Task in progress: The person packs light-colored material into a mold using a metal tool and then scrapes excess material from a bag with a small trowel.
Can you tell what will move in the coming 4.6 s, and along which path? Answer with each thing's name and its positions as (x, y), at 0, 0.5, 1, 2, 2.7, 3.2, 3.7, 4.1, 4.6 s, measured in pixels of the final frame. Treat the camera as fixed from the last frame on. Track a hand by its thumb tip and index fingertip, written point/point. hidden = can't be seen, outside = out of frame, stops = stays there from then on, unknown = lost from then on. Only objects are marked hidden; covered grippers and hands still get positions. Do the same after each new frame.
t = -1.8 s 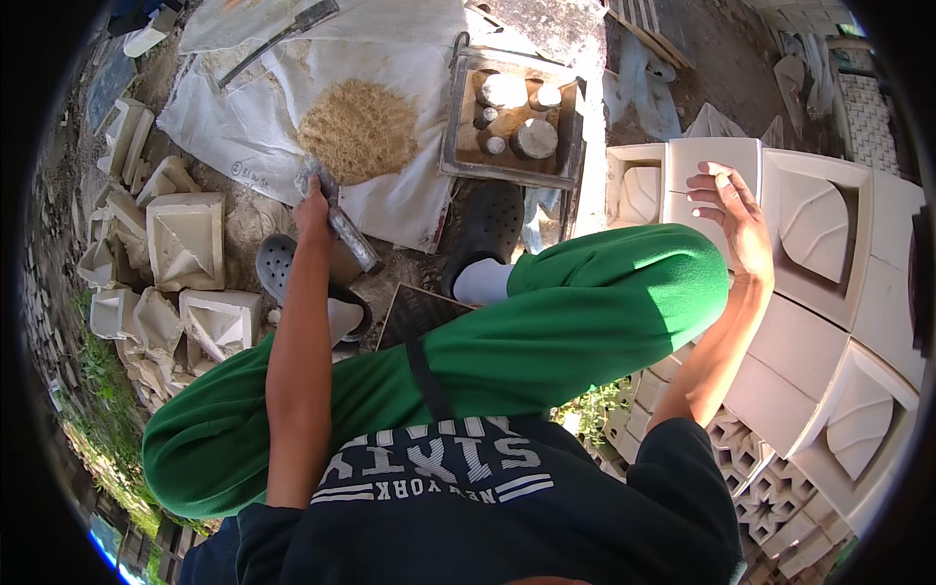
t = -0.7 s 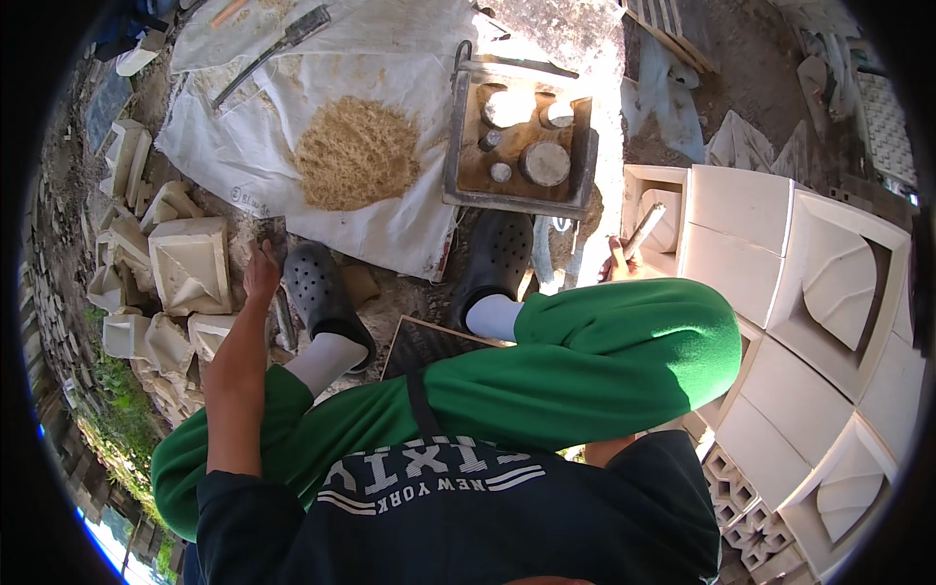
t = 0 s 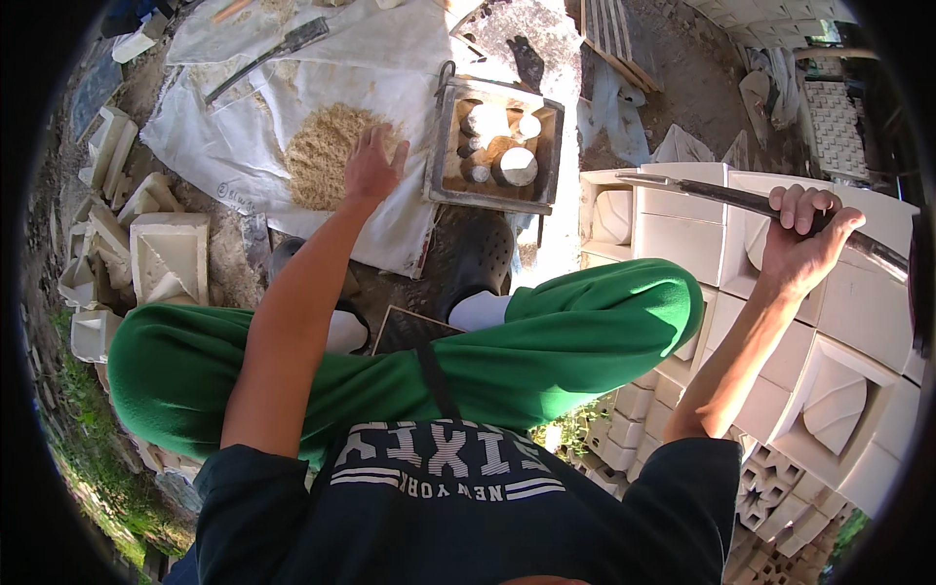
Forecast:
long metal tamper with thick welded-rod handle: (760, 205) (590, 192) (537, 182) (535, 181) (535, 197) (538, 208) (526, 202) (519, 178) (519, 185)
left hand: (405, 145)/(387, 128) (472, 204)/(436, 140) (468, 214)/(437, 145) stops
right hand: (857, 217)/(819, 207) (634, 164)/(618, 200) (536, 170)/(540, 187) (543, 169)/(552, 192) (541, 191)/(547, 210) (549, 210)/(552, 228) (535, 190)/(536, 206) (520, 161)/(524, 182) (516, 169)/(519, 188)

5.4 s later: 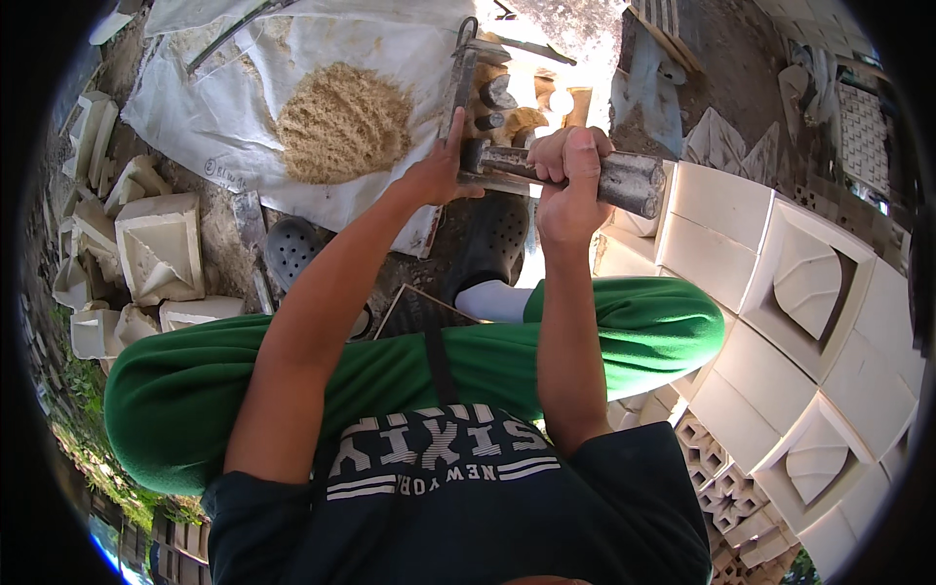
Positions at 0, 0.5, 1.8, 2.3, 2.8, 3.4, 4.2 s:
long metal tamper with thick welded-rod handle: (553, 168) (562, 185) (564, 186) (565, 192) (558, 167) (582, 203) (561, 198)
right hand: (575, 127)/(571, 161) (569, 163)/(573, 194) (578, 159)/(572, 187) (585, 178)/(580, 207) (571, 146)/(570, 170) (603, 200)/(602, 221) (566, 181)/(568, 209)

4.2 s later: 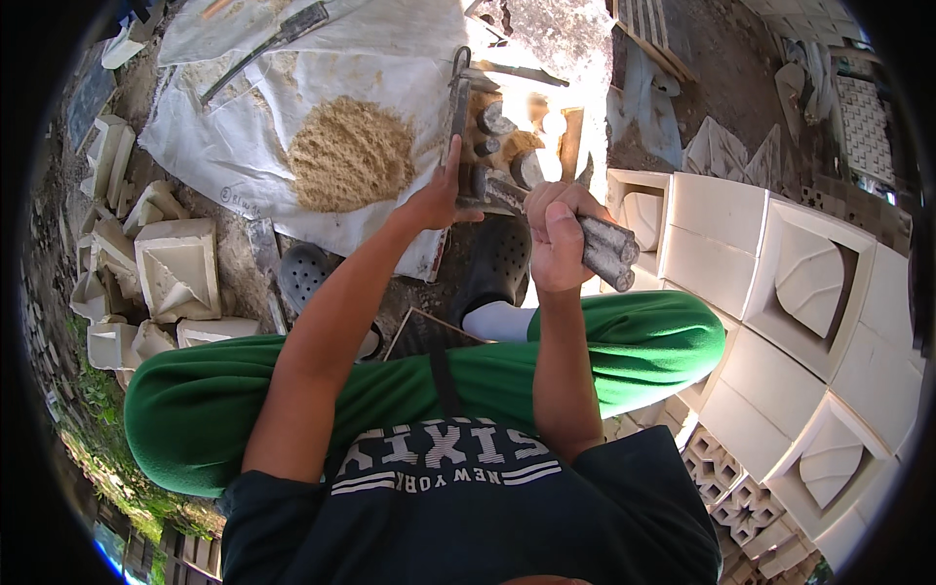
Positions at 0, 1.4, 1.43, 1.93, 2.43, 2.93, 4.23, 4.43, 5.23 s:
long metal tamper with thick welded-rod handle: (544, 215) (531, 203) (533, 202) (512, 212) (529, 210) (534, 207) (553, 218) (538, 212) (527, 216)
left hand: (481, 217)/(450, 140) (474, 215)/(416, 163) (471, 220)/(420, 176) (469, 334)/(464, 326) (440, 219)/(431, 211) (465, 227)/(433, 145) (470, 225)/(435, 153) (469, 226)/(434, 155) (476, 222)/(442, 152)
right hand: (547, 199)/(553, 225) (549, 182)/(553, 207) (552, 182)/(556, 207) (526, 219)/(534, 198) (553, 198)/(544, 188) (548, 176)/(547, 193) (562, 198)/(565, 229) (551, 194)/(545, 222) (554, 196)/(558, 228)

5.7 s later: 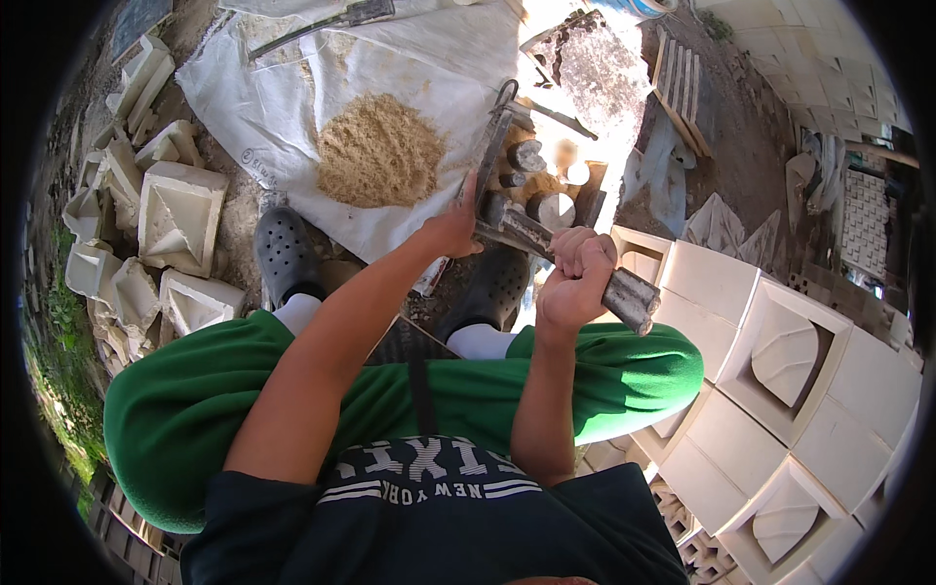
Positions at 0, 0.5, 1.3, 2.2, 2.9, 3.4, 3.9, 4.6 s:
long metal tamper with thick welded-rod handle: (563, 254) (560, 248) (561, 231) (568, 250) (555, 230) (561, 236) (574, 263) (556, 233)
right hand: (585, 233)/(581, 263) (569, 222)/(560, 244) (572, 211)/(571, 237) (577, 227)/(566, 248) (564, 211)/(558, 232) (569, 208)/(570, 237) (590, 245)/(577, 269) (568, 210)/(565, 238)

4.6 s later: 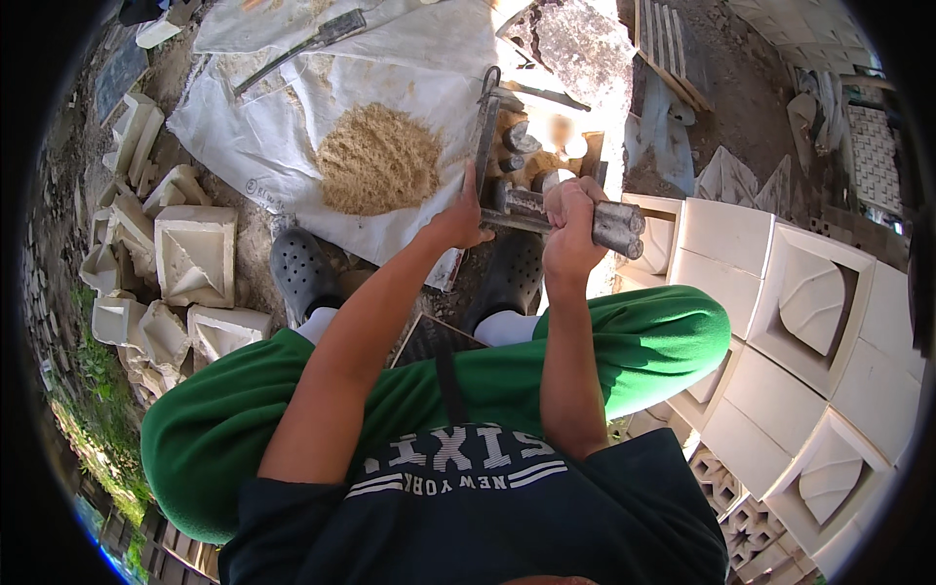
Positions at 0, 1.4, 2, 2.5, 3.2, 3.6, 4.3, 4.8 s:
long metal tamper with thick welded-rod handle: (559, 212) (581, 225) (708, 288) (687, 280) (568, 220) (567, 213) (576, 230) (571, 225)
left hand: (492, 235)/(464, 167) (491, 232)/(465, 163) (494, 177)/(498, 159) (494, 200)/(484, 177) (491, 219)/(482, 159) (497, 224)/(483, 163) (491, 225)/(483, 162) (475, 221)/(482, 164)
right hand: (567, 187)/(568, 215) (591, 200)/(595, 230) (766, 331)/(739, 340) (725, 285)/(704, 308) (574, 195)/(569, 214) (591, 191)/(594, 217) (587, 201)/(591, 227) (582, 195)/(577, 218)

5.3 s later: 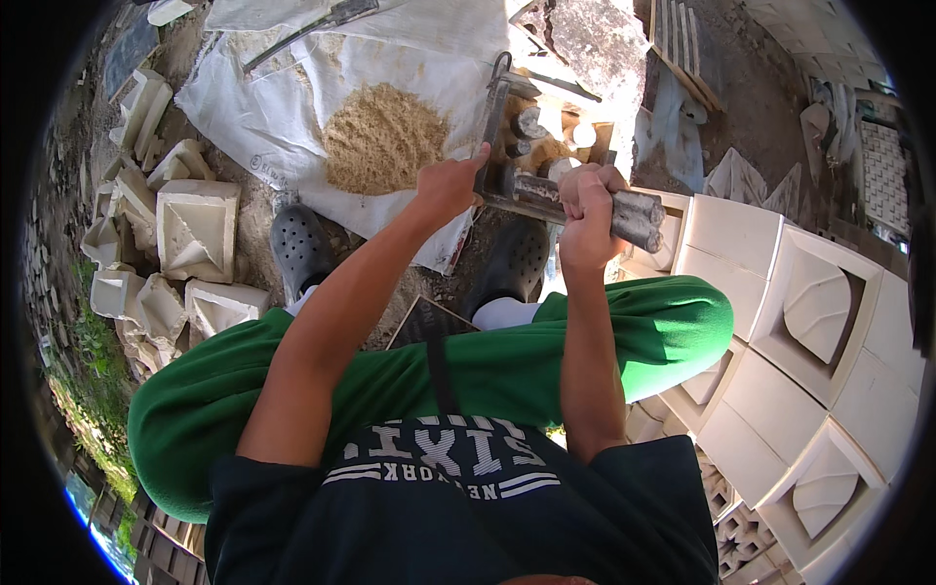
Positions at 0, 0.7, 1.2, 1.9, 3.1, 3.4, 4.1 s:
long metal tamper with thick welded-rod handle: (576, 199) (572, 189) (564, 179) (583, 195) (567, 192) (593, 162) (557, 152)
right hand: (587, 175)/(590, 202) (590, 171)/(587, 192) (574, 157)/(575, 180) (596, 166)/(596, 192) (587, 168)/(590, 194) (613, 120)/(616, 153) (572, 116)/(569, 126)

